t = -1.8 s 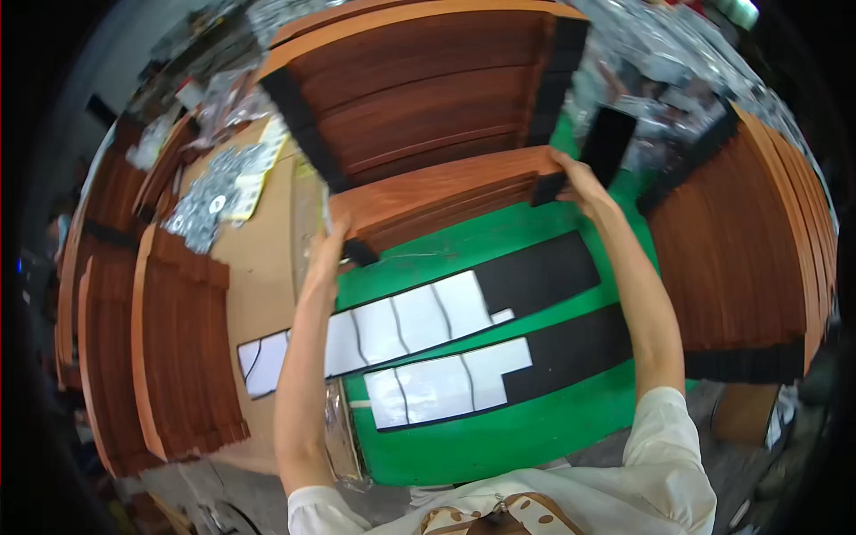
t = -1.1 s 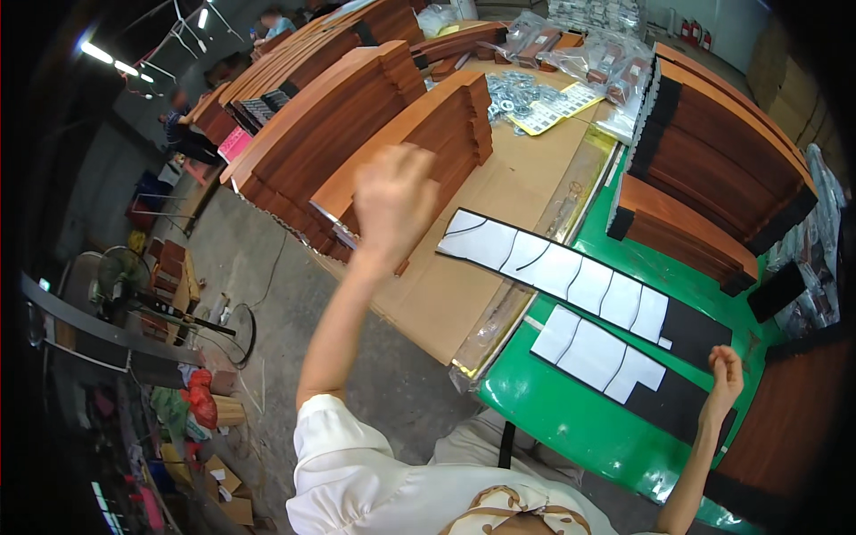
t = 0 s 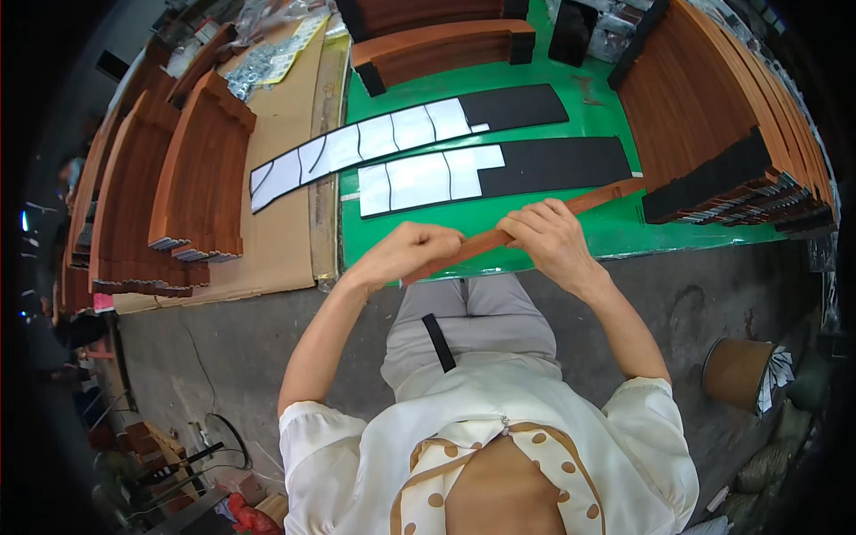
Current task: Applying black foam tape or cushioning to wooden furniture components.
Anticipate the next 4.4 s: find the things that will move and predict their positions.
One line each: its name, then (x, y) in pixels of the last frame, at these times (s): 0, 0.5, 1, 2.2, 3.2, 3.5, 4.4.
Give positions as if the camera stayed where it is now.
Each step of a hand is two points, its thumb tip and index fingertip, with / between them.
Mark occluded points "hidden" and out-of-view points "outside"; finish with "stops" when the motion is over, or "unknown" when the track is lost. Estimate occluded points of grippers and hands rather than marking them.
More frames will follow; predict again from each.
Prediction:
reddish-brown wooden slat: (524, 226) (515, 221) (519, 232) (519, 232) (516, 231) (504, 232) (502, 233)
long black foam strip: hidden hidden (491, 183) (552, 211) (612, 220) (594, 221) (584, 221)
left hand: (453, 244)/(456, 238) (418, 245)/(419, 227) (463, 217)/(475, 211) (533, 222)/(538, 201) (542, 230)/(557, 212) (569, 232)/(570, 211) (577, 231)/(573, 217)
right hand: (508, 242)/(505, 228) (506, 230)/(503, 210) (499, 178)/(477, 179) (572, 206)/(555, 210) (620, 231)/(619, 214) (603, 228)/(599, 214) (598, 229)/(594, 216)

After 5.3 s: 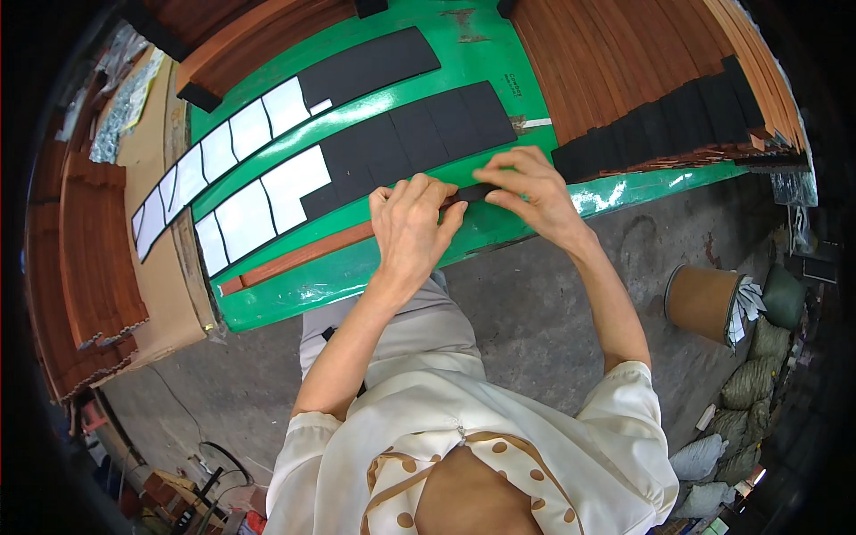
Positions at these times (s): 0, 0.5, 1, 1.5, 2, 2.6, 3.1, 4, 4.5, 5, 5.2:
reddish-brown wooden slat: (373, 229) (376, 229) (377, 230) (374, 226) (375, 225) (375, 224) (360, 236) (334, 239) (346, 236) stops
left hand: (458, 206)/(450, 194) (453, 205)/(466, 189) stops
right hand: (492, 198)/(486, 175) (496, 201)/(493, 181) (494, 202)/(493, 179) (500, 196)/(499, 177) (499, 193)/(497, 176) (499, 190)/(496, 175) (491, 179)/(486, 158) (355, 113)/(352, 107) (334, 81)/(334, 78) (340, 84)/(352, 79) (344, 97)/(342, 92)

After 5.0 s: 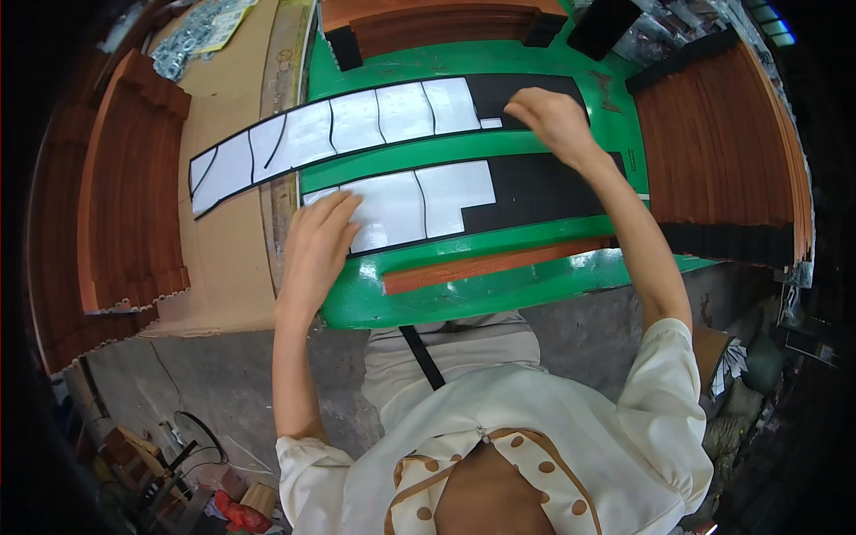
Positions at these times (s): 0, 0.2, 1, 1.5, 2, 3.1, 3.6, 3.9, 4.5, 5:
reddish-brown wooden slat: (511, 258) (511, 258) (511, 258) (507, 258) (516, 252) (514, 254) (514, 254) (515, 257) (515, 254) (493, 256)
long black foam strip: (614, 242) (614, 242) (615, 241) (615, 240) (619, 235) (620, 234) (621, 235) (621, 236) (618, 233) (603, 269)
short black foam strip: hidden (484, 117) (456, 152) (405, 281) (413, 274) (404, 278) (407, 276) (413, 278) (413, 275) (417, 306)
left hand: (351, 227)/(355, 198) (414, 180)/(425, 157) (438, 161)/(424, 143) (396, 301)/(378, 277) (395, 289)/(385, 266) unknown
right hand: (507, 109)/(515, 107) (493, 118)/(493, 112) (473, 152)/(465, 144) (424, 293)/(409, 274) (425, 284)/(415, 270) (421, 288)/(411, 274) (420, 286)/(411, 272) (429, 288)/(418, 268) (443, 292)/(423, 269) (501, 270)/(490, 257)

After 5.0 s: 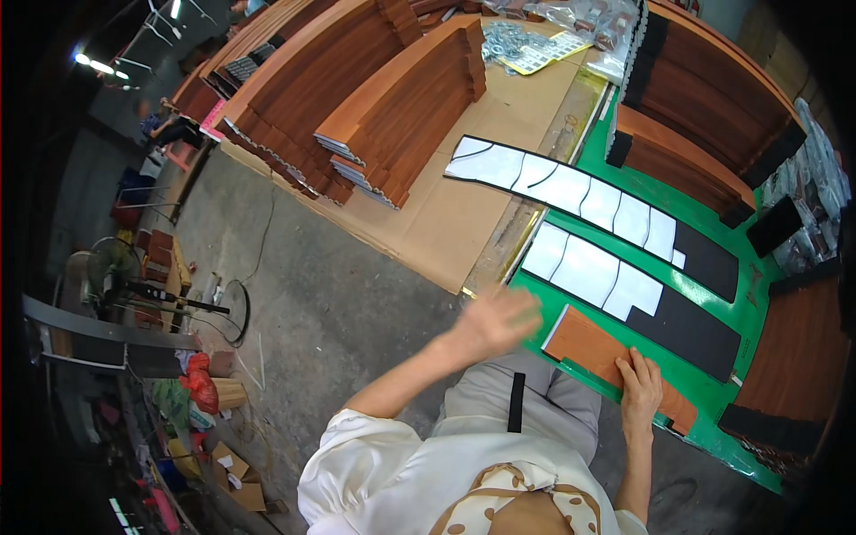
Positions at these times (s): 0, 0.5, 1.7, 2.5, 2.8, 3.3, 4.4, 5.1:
reddish-brown wooden slat: (388, 70) (395, 68) (667, 367) stops
short black foam strip: (552, 358) (559, 340) (569, 329) (569, 329) (569, 329) (569, 329) hidden hidden
short black foam strip: hidden hidden hidden (679, 248) (678, 245) (681, 284) (612, 326) (610, 327)
left hand: (520, 322)/(525, 315) (355, 136)/(336, 102) (593, 327)/(602, 307) (649, 281)/(667, 266) (646, 284)/(664, 265) (675, 284)/(670, 276) (598, 331)/(604, 314) (596, 330)/(606, 313)
right hand: (623, 375)/(624, 359) (612, 374)/(624, 348) (661, 377)/(675, 364) (683, 257)/(683, 251) (683, 256)/(683, 254) (684, 292)/(688, 286) (617, 339)/(624, 324) (614, 338)/(622, 325)

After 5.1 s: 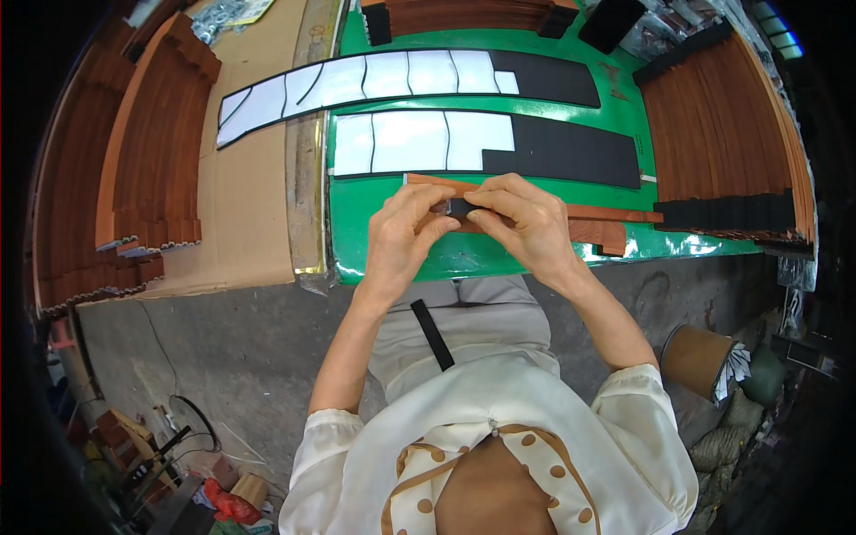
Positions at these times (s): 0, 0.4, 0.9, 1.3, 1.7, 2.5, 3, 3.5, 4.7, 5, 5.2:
short black foam strip: (461, 207) (465, 206) (463, 209) (462, 208) (463, 207) (472, 242) (466, 252) (478, 207) (462, 208) stops
left hand: (449, 220)/(448, 196) (443, 215)/(444, 192) (448, 220)/(445, 199) (448, 219)/(446, 197) (448, 217)/(446, 195) (459, 250)/(453, 231) (454, 249)/(450, 250) (432, 219)/(424, 188) (455, 222)/(448, 200) (458, 220)/(451, 198) (454, 220)/(455, 198)
right hand: (475, 216)/(474, 198) (481, 221)/(478, 193) (472, 220)/(474, 199) (476, 221)/(477, 199) (479, 220)/(477, 198) (491, 249)/(486, 226) (482, 260)/(476, 243) (492, 223)/(491, 197) (482, 218)/(480, 199) (482, 216)/(478, 199) (492, 215)/(488, 194)

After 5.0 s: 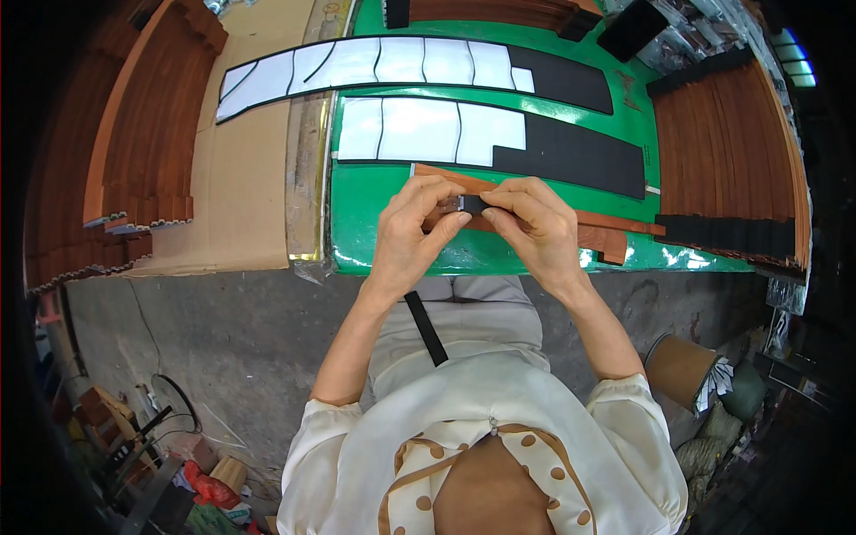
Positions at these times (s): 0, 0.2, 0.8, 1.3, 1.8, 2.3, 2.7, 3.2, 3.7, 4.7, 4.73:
reddish-brown wooden slat: (567, 215) (567, 217) (566, 217) (557, 221) (557, 221) (557, 221) (557, 221) (557, 221) (557, 221) (535, 224) (535, 224)
long black foam strip: hidden hidden hidden hidden (497, 148) (587, 147) (614, 232) (625, 274) (631, 277) (630, 235) (630, 235)
left hand: (466, 217)/(460, 193) (461, 216)/(464, 194) (447, 225)/(467, 207) (436, 162)/(449, 146) (439, 169)/(456, 158) (469, 138)/(479, 113) (584, 246)/(609, 236) (602, 275)/(620, 272) (613, 274)/(635, 248) (613, 240)/(614, 226) (613, 240)/(614, 226)
right hand: (490, 215)/(489, 197) (501, 215)/(499, 193) (495, 227)/(489, 211) (546, 148)/(537, 135) (504, 163)/(491, 154) (599, 150)/(599, 147) (626, 231)/(614, 225) (642, 277)/(644, 255) (630, 288)/(643, 273) (636, 246)/(640, 231) (635, 246)/(639, 231)

